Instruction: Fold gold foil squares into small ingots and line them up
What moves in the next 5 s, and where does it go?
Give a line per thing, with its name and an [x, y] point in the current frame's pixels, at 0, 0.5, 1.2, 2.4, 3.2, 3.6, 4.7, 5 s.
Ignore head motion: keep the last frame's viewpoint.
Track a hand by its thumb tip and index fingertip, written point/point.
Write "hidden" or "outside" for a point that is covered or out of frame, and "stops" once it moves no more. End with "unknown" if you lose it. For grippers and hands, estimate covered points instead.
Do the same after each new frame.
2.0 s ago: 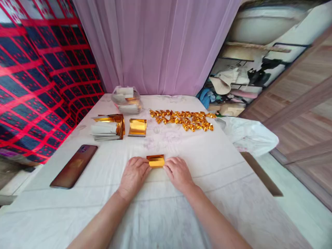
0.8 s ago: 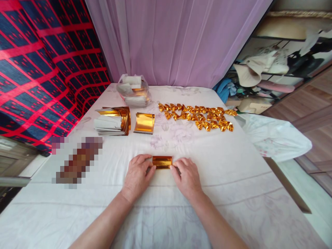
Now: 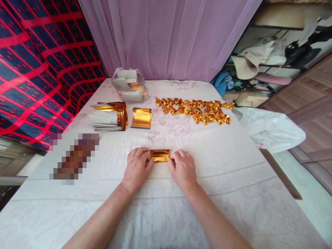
left hand: [152, 159]/[150, 163] [152, 158]/[149, 163] [151, 158]/[149, 163] [163, 177]/[163, 165] [163, 177]/[164, 163] stops

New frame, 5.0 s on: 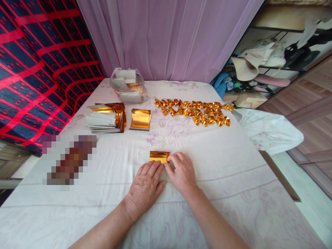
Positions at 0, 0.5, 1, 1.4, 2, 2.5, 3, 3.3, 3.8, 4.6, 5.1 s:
gold foil square: [159, 158] [159, 158] [159, 158] [159, 158] [160, 158] [160, 159] [159, 158] [159, 158] [159, 158] [152, 156] [153, 156]
left hand: [163, 180]/[165, 165] [163, 180]/[164, 166] [163, 179]/[165, 165] [161, 180]/[162, 166] [151, 179]/[152, 165] [152, 179]/[153, 165] [150, 176]/[151, 165] [148, 173]/[151, 164] [163, 181]/[165, 167] [151, 175]/[152, 163] [151, 176]/[153, 164]
right hand: [167, 162]/[167, 162] [173, 163]/[169, 164] [168, 162]/[168, 163] [168, 162]/[168, 163] [168, 162]/[168, 163] [164, 167]/[160, 163] [165, 172]/[160, 165] [171, 172]/[166, 166] [170, 172]/[165, 166] [173, 167]/[168, 162] [167, 159]/[165, 152]

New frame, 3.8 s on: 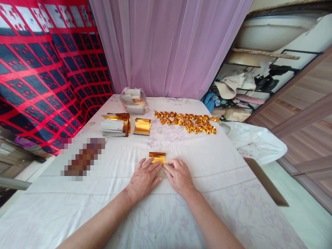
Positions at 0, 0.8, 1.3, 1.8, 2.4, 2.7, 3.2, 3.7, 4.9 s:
left hand: [160, 176]/[162, 165] [149, 172]/[151, 162] [150, 173]/[151, 164] [150, 173]/[151, 164] [150, 173]/[151, 164] [150, 173]/[151, 164] [150, 173]/[152, 165] [150, 174]/[152, 164] [150, 175]/[154, 168]
right hand: [166, 170]/[162, 165] [168, 166]/[165, 162] [164, 159]/[162, 154] [163, 159]/[161, 151] [162, 161]/[159, 158] [161, 160]/[159, 156] [160, 159]/[160, 157] [160, 160]/[158, 159] [166, 157]/[165, 157]

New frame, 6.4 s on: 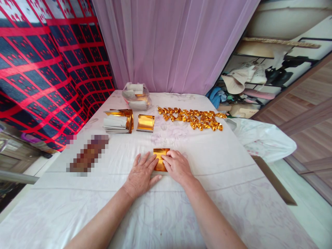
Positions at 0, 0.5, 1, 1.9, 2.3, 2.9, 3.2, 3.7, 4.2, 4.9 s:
left hand: [161, 176]/[159, 160] [160, 175]/[158, 160] [160, 175]/[158, 160] [159, 177]/[163, 161] [160, 177]/[162, 160] [168, 187]/[166, 165] stops
right hand: [164, 160]/[161, 158] [172, 160]/[168, 157] [169, 167]/[166, 164] [170, 160]/[167, 160] [170, 158]/[170, 162] stops

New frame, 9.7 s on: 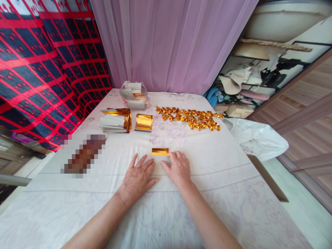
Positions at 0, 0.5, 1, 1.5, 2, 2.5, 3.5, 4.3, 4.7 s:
gold foil square: [160, 155] [160, 155] [160, 155] [160, 154] [161, 156] [162, 158] [161, 159] [162, 161] [161, 163]
left hand: [158, 178]/[157, 165] [163, 181]/[159, 164] [155, 179]/[154, 166] [149, 157]/[151, 153] [150, 159]/[152, 155] [151, 160]/[152, 155] [152, 160]/[153, 155] [153, 159]/[153, 158] [153, 160]/[153, 158]
right hand: [163, 161]/[168, 158] [170, 161]/[168, 159] [170, 161]/[168, 159] [174, 159]/[170, 156] [175, 162]/[167, 156] [170, 162]/[167, 156] [172, 167]/[169, 166] [168, 166]/[168, 169] [168, 168]/[168, 171]

